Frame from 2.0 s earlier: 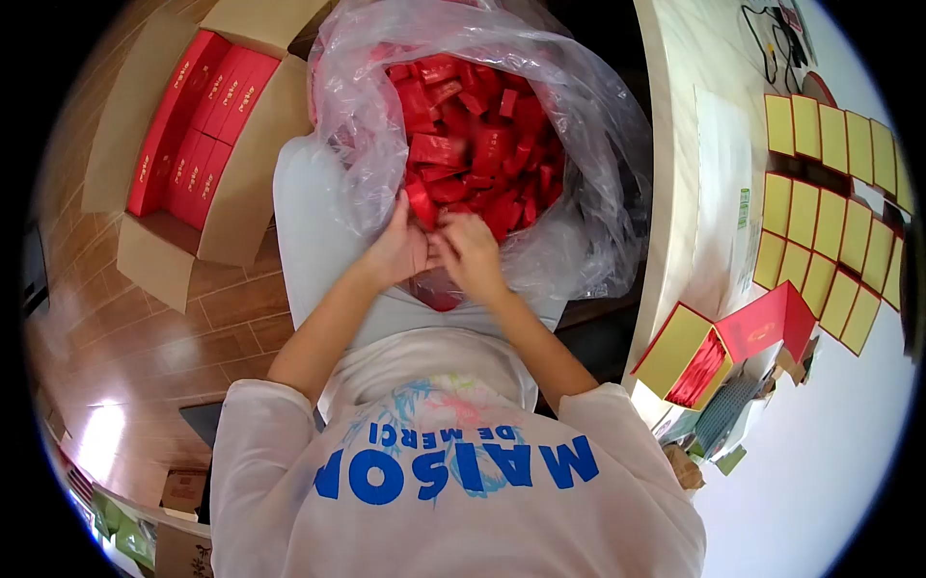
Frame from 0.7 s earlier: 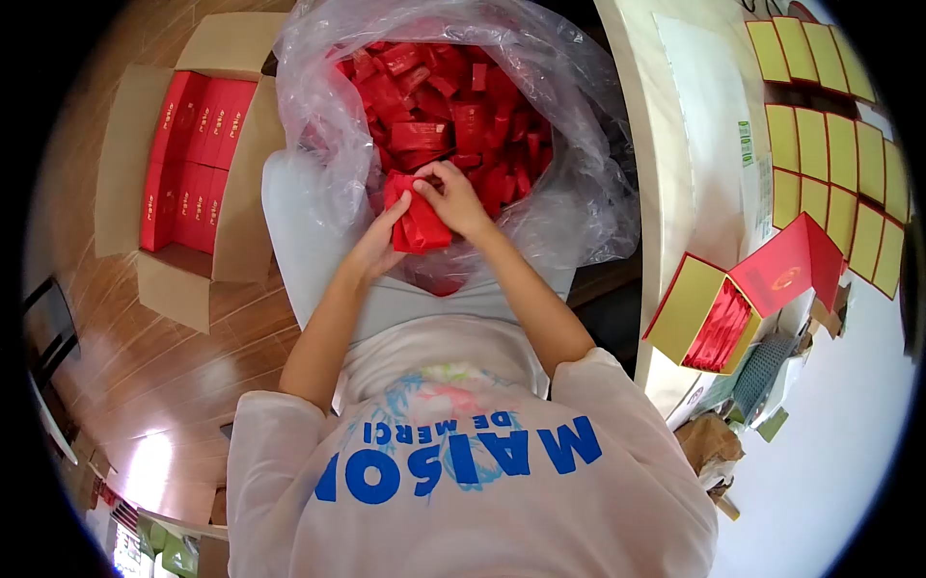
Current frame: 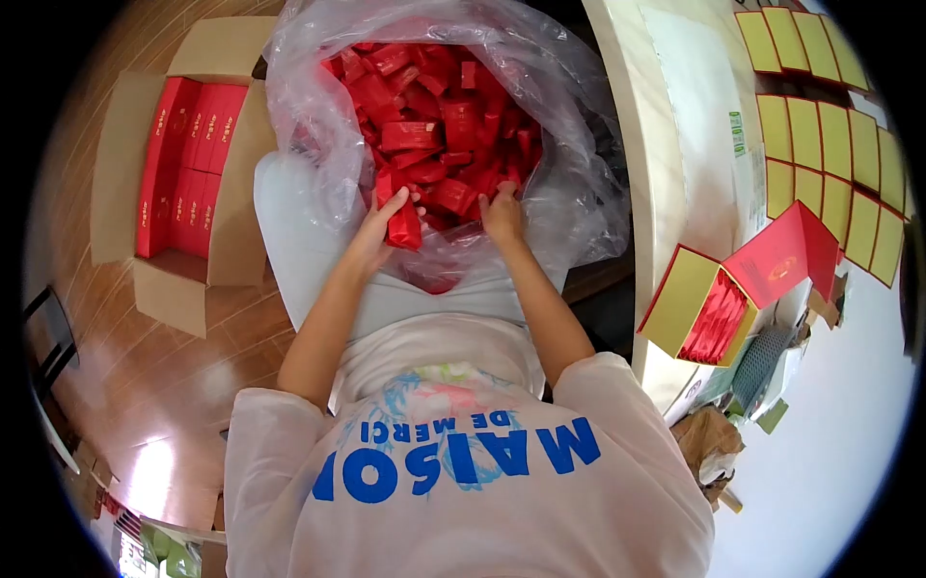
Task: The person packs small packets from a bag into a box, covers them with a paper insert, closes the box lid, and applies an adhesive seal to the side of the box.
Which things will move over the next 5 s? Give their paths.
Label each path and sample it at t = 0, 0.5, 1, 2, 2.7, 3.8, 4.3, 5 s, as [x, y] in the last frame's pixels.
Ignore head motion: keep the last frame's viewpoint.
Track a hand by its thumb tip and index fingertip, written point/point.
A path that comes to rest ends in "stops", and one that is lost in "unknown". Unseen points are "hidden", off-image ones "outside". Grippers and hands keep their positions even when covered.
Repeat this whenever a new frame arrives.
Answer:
bunch of red packets: [398, 211] [402, 208] [401, 201] [508, 247] [775, 371] [707, 339] hidden hidden
left hand: [404, 189]/[408, 187] [414, 192]/[405, 182] [413, 196]/[387, 177] [533, 254]/[491, 176] [784, 384]/[809, 335] [754, 323]/[759, 314] [676, 209]/[684, 202] [396, 178]/[404, 169]
right hand: [489, 196]/[500, 187] [462, 199]/[458, 185] [464, 182]/[496, 162] [554, 245]/[557, 205] [795, 383]/[802, 359] [747, 327]/[748, 327] [771, 358]/[776, 344] [436, 105]/[450, 69]

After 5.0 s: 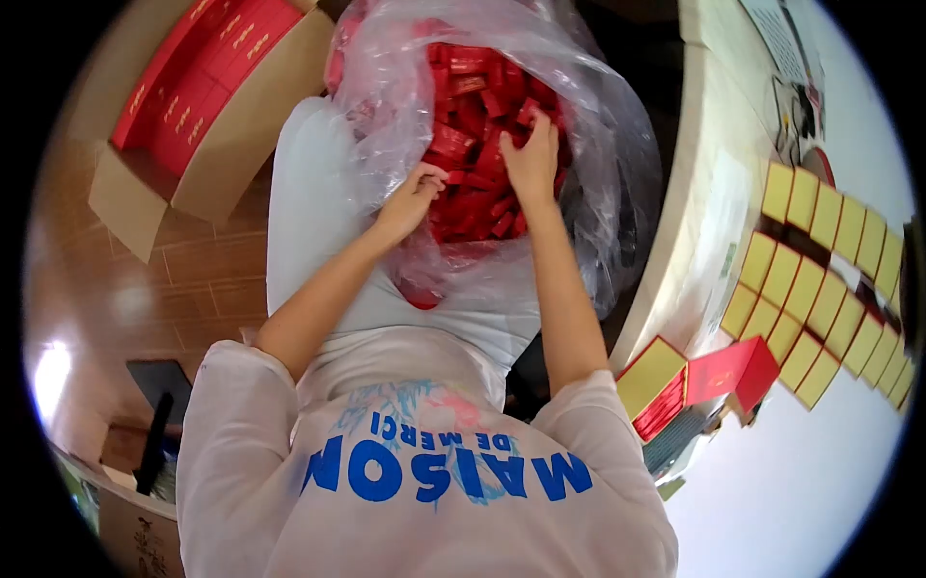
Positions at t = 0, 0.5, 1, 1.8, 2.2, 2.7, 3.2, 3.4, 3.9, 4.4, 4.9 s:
bunch of red packets: hidden hidden [481, 208] [523, 275] [663, 444] [681, 482] [675, 455] [662, 438] [669, 429] [671, 428] [694, 442]
left hand: [432, 184]/[443, 178] [455, 173]/[457, 167] [463, 214]/[487, 169] [554, 284]/[552, 229] [674, 477]/[692, 371] [678, 449]/[684, 445] [661, 430]/[660, 423] [662, 428]/[660, 416] [666, 421]/[663, 408] [662, 429]/[657, 419] [663, 424]/[658, 414]
right hand: [504, 134]/[534, 109] [495, 87]/[525, 60] [467, 205]/[502, 181] [532, 283]/[520, 264] [633, 456]/[685, 439] [695, 481]/[704, 486] [681, 451]/[696, 455] [662, 436]/[675, 433] [662, 427]/[682, 426] [667, 426]/[688, 422] [706, 441]/[717, 447]

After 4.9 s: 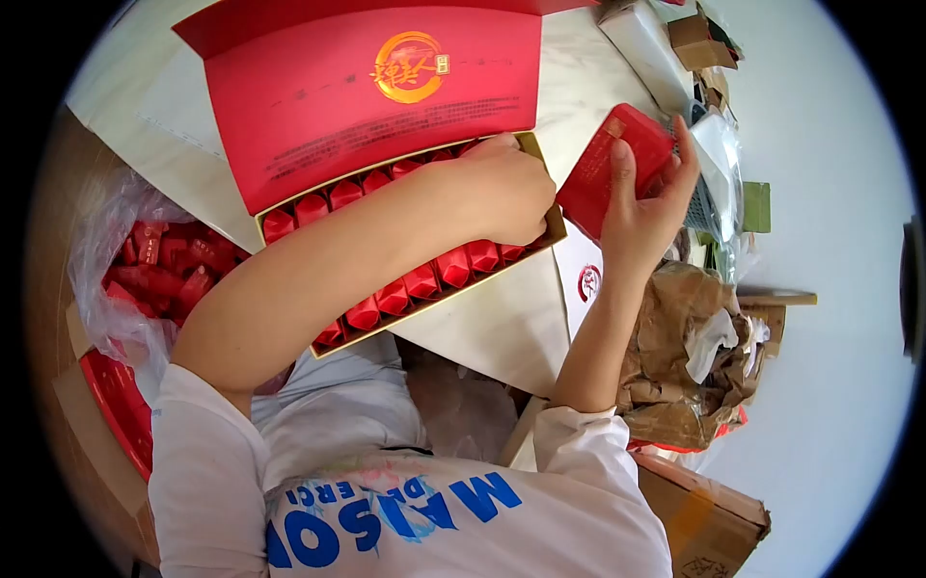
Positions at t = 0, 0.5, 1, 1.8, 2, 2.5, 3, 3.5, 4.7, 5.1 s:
bunch of red packets: [611, 171] [587, 160] [563, 148] [553, 195] [551, 200] [550, 215] [535, 201] [526, 182] hidden hidden
left hand: [528, 214]/[504, 215] [519, 212]/[497, 211] [515, 208]/[496, 203] [510, 166]/[489, 165] [513, 164]/[489, 161] [505, 177]/[485, 175] [512, 204]/[488, 204] [504, 213]/[464, 210] [487, 222]/[531, 189] [499, 240]/[535, 191]
right hand: [622, 145]/[669, 124] [587, 135]/[632, 111] [548, 133]/[577, 100] [547, 103]/[533, 112] [541, 106]/[530, 106] [528, 113]/[538, 76] [552, 181]/[552, 154] [538, 180]/[545, 156] [526, 267]/[526, 231] [580, 268]/[593, 250]

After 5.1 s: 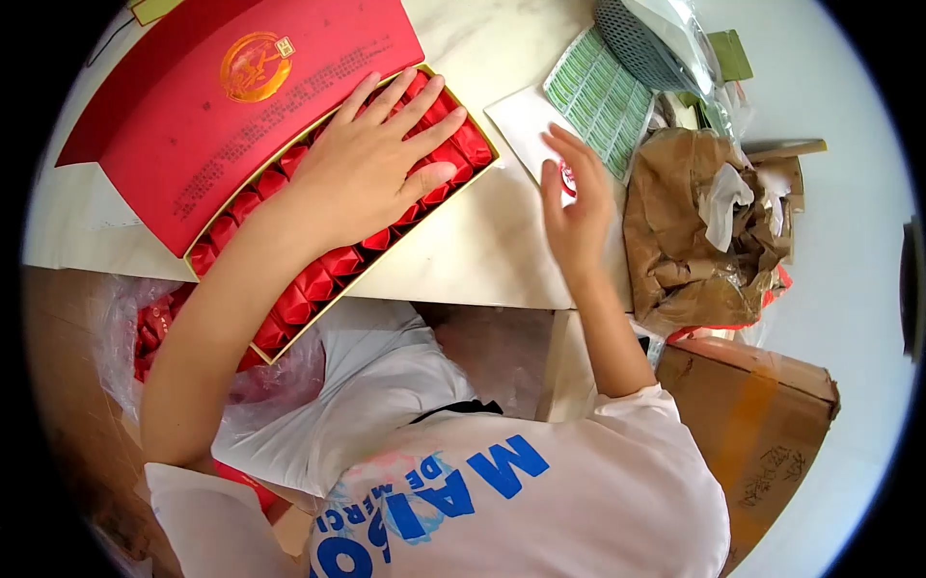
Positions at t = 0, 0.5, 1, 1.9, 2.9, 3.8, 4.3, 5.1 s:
red and gold gift box: [311, 173] [311, 173] [311, 173] [311, 173] [311, 173] [311, 173] [311, 173] [315, 195]
translucent paper insert with red logo: [550, 166] [550, 166] [566, 176] [315, 135] [305, 196] [300, 201] [301, 201] hidden
right hand: [540, 164]/[548, 141] [553, 208]/[572, 190] [563, 206]/[568, 196] [384, 213]/[342, 190] [293, 277]/[268, 198] [382, 192]/[379, 151] [443, 133]/[442, 95] [495, 70]/[466, 64]

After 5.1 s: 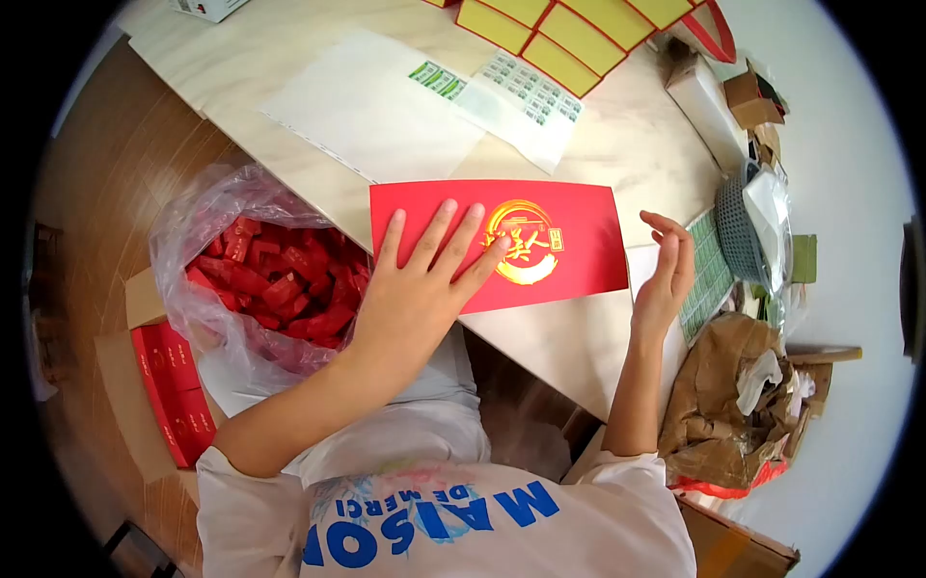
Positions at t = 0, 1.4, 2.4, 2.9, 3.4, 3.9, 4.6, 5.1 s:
red and gold gift box: [499, 243] [523, 241] [523, 241] [523, 241] [484, 260] [496, 259] stops
white sheet of stickers: [524, 104] [573, 113] [562, 120] [476, 101] [502, 96] stops
small QR code seal sticker: hidden hidden hidden [586, 91] [512, 175] [410, 258] stops
left hand: [449, 308]/[495, 240] [554, 73]/[538, 80] [551, 86]/[532, 62] [429, 71]/[390, 30] [402, 229]/[387, 185] [372, 259]/[399, 242] [382, 266]/[399, 244] [407, 277]/[401, 240]
right hand: [671, 233]/[653, 218] [571, 112]/[580, 93] [569, 111]/[582, 109] [600, 102]/[607, 96] [536, 169]/[538, 132] [427, 249]/[419, 200] [430, 258]/[414, 200] [428, 261]/[413, 201]

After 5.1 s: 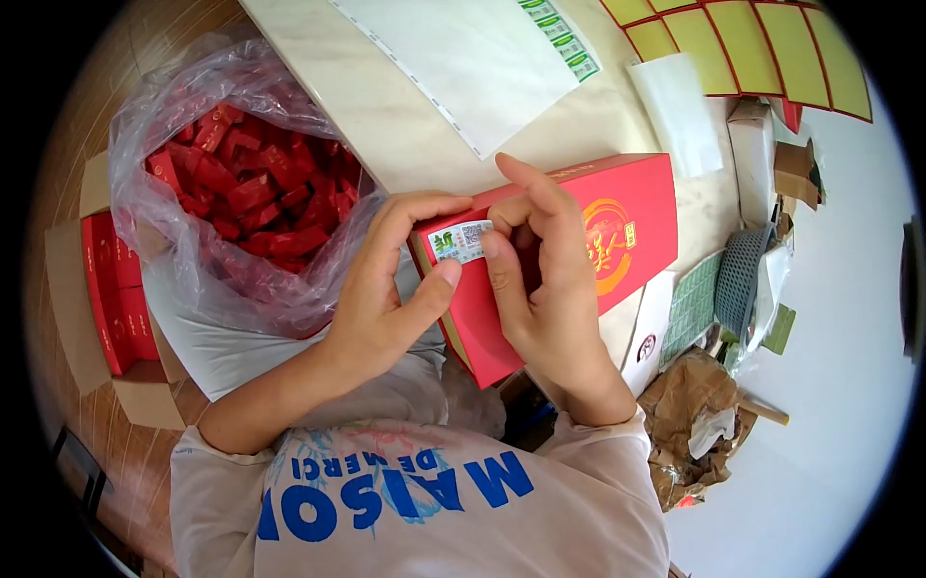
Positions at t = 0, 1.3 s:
left hand: [454, 265]/[456, 208] [360, 194]/[439, 204]
right hand: [486, 249]/[501, 168] [480, 356]/[529, 360]

